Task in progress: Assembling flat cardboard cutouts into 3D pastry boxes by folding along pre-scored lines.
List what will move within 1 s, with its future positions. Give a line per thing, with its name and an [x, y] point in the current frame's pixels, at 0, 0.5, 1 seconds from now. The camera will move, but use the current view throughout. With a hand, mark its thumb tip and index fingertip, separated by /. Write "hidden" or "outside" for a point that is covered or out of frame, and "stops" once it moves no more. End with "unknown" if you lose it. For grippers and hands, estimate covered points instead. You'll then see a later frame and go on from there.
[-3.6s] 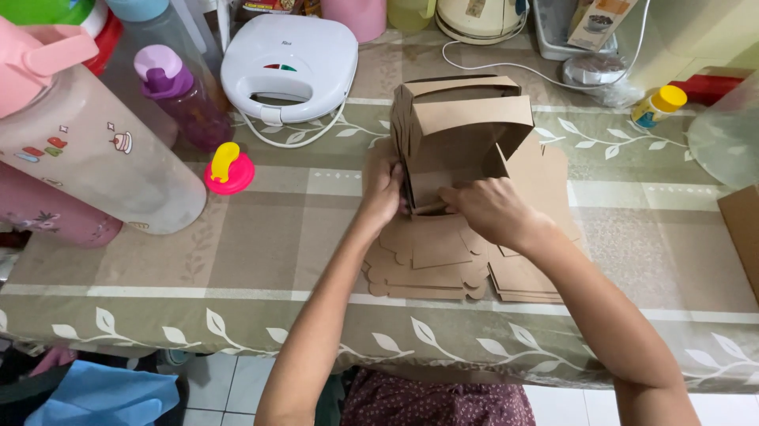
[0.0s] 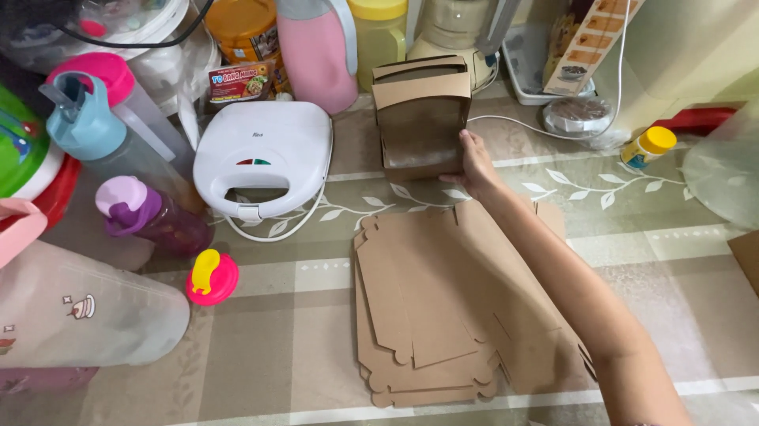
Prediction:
right hand: [463, 128]/[465, 133] [461, 147]/[466, 132] [440, 176]/[432, 180]

